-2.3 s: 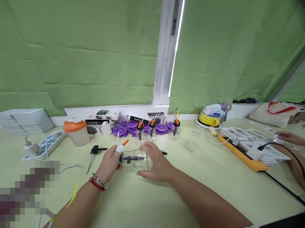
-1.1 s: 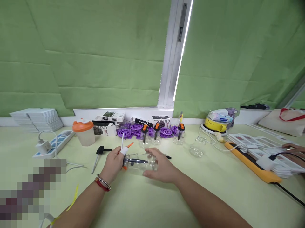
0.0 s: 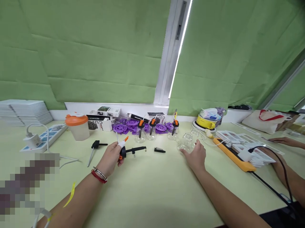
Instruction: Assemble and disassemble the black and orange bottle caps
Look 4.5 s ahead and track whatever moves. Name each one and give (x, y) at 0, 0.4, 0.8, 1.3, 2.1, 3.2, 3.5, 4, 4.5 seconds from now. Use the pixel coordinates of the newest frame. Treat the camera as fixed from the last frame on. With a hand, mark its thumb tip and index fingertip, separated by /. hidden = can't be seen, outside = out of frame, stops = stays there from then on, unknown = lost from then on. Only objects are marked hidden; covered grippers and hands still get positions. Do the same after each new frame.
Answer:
black pump cap with metal spout: (122, 153) (134, 157) (139, 160) (138, 159) stops
orange lever handle: (126, 140) (135, 149) (142, 174) (142, 170) (142, 170) (142, 169) (141, 169) (139, 170) (139, 170)
black pump tube: (140, 148) (149, 153) (152, 159) (151, 158) (148, 158) (148, 157) (149, 157) (158, 158) (162, 154)
thin metal piston rod: hidden hidden hidden hidden hidden hidden hidden (142, 161) (143, 155)
left hand: (126, 142)/(122, 150) (132, 145)/(130, 160) (142, 163)/(141, 156) (143, 160)/(140, 166) (141, 159)/(137, 166) (142, 158)/(137, 166) (141, 158)/(137, 165) (141, 159)/(136, 156) (142, 159)/(138, 157)
right hand: (180, 148)/(194, 139) (152, 152)/(145, 151) (151, 162)/(150, 162) (149, 161)/(149, 157) (147, 160)/(146, 156) (146, 160)/(147, 155) (147, 160)/(148, 156) (155, 160)/(156, 158) (160, 157)/(161, 155)

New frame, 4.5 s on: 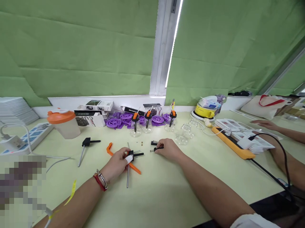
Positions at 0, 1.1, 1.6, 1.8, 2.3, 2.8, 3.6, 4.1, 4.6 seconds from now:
black pump cap with metal spout: (131, 155) (131, 155) (131, 156) (131, 155) (131, 155) (131, 155) (127, 149) (116, 137) (117, 138)
orange lever handle: (134, 168) (134, 168) (134, 168) (134, 168) (134, 168) (134, 167) (130, 160) (121, 145) (122, 147)
small metal spring: (152, 151) (149, 151) (147, 150) (144, 144) (156, 137) (154, 138) (156, 140) stops
thin metal piston rod: (138, 151) (138, 152) (138, 152) (138, 151) (137, 152) (137, 151) (134, 145) (122, 129) (122, 132)
left hand: (136, 156)/(133, 154) (135, 157)/(133, 155) (135, 157)/(133, 156) (135, 157)/(133, 156) (135, 156)/(133, 155) (135, 156)/(133, 155) (130, 149)/(127, 148) (119, 140)/(115, 136) (119, 141)/(116, 137)
right hand: (156, 152)/(157, 150) (150, 151)/(149, 153) (147, 150)/(148, 151) (145, 147)/(143, 146) (153, 134)/(154, 133) (152, 137)/(153, 135) (156, 137)/(155, 137) (142, 158)/(143, 161) (145, 158)/(140, 156)

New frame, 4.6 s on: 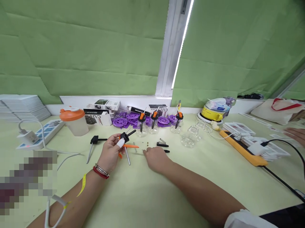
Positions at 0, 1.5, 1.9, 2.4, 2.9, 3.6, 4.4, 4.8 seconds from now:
black pump cap with metal spout: (124, 137) (136, 146) (140, 149) (141, 156) (139, 158) (136, 160) (132, 165) (132, 146)
orange lever handle: (129, 146) (139, 160) (140, 161) (138, 165) (133, 168) (127, 175) (117, 180) (126, 162)
thin metal piston rod: (130, 131) (143, 143) (146, 147) (146, 156) (145, 157) (138, 152) hidden hidden
left hand: (127, 140)/(124, 136) (138, 150)/(135, 142) (140, 152)/(138, 145) (142, 157)/(145, 155) (140, 153)/(140, 157) (138, 170)/(138, 166) (129, 177)/(133, 170) (135, 154)/(135, 141)
right hand: (151, 158)/(146, 156) (148, 140)/(145, 144) (146, 151)/(143, 152) (144, 161)/(146, 162) (141, 163)/(147, 162) (139, 154)/(140, 153) (133, 151)/(133, 154) (132, 149)/(132, 145)

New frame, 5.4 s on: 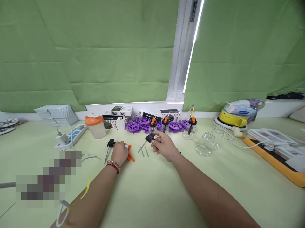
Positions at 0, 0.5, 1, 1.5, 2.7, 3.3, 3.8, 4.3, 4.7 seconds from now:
black pump cap with metal spout: (150, 137) (146, 139) (103, 139) (105, 141) (101, 143) stops
clear glass bottle: (164, 130) (164, 130) (163, 133) (163, 132) (142, 184) (137, 181) (136, 180) (135, 178) (139, 174)
black and orange pump cap: (166, 122) (166, 122) (165, 122) (165, 122) (140, 155) (137, 154) (136, 154) (135, 153) (133, 150)
left hand: (126, 146)/(127, 147) (138, 150)/(139, 136) (106, 147)/(102, 139) (110, 147)/(109, 145) (145, 156)/(148, 152) (143, 155)/(146, 152) (141, 153)/(145, 150) (140, 152)/(144, 150) (138, 148)/(140, 146)
right hand: (152, 141)/(152, 134) (148, 141)/(147, 135) (163, 129)/(166, 119) (162, 131)/(166, 125) (159, 145)/(162, 153) (157, 146)/(160, 152) (158, 149)/(159, 149) (158, 148)/(159, 148) (160, 155)/(159, 158)

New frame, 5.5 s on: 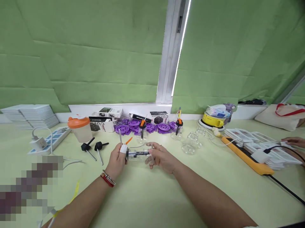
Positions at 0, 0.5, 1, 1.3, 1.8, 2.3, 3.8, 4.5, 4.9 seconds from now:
clear glass bottle: (142, 155) (141, 155) (141, 154) (142, 156) (179, 151) (181, 143) (180, 139) stops
black and orange pump cap: (126, 154) (125, 154) (125, 154) (126, 155) (119, 151) (122, 153) (136, 157) stops
left hand: (127, 145)/(129, 151) (126, 144)/(125, 152) (125, 145)/(126, 152) (127, 145)/(125, 153) (119, 142)/(119, 149) (123, 144)/(124, 151) (141, 161)/(139, 160) (140, 161)/(135, 163) (139, 161)/(134, 162)
right hand: (149, 151)/(146, 145) (147, 157)/(144, 145) (149, 155)/(148, 138) (145, 167)/(142, 147) (175, 157)/(181, 144) (179, 149)/(186, 143) (151, 162)/(146, 158) (148, 160)/(143, 156) (148, 160)/(144, 156)

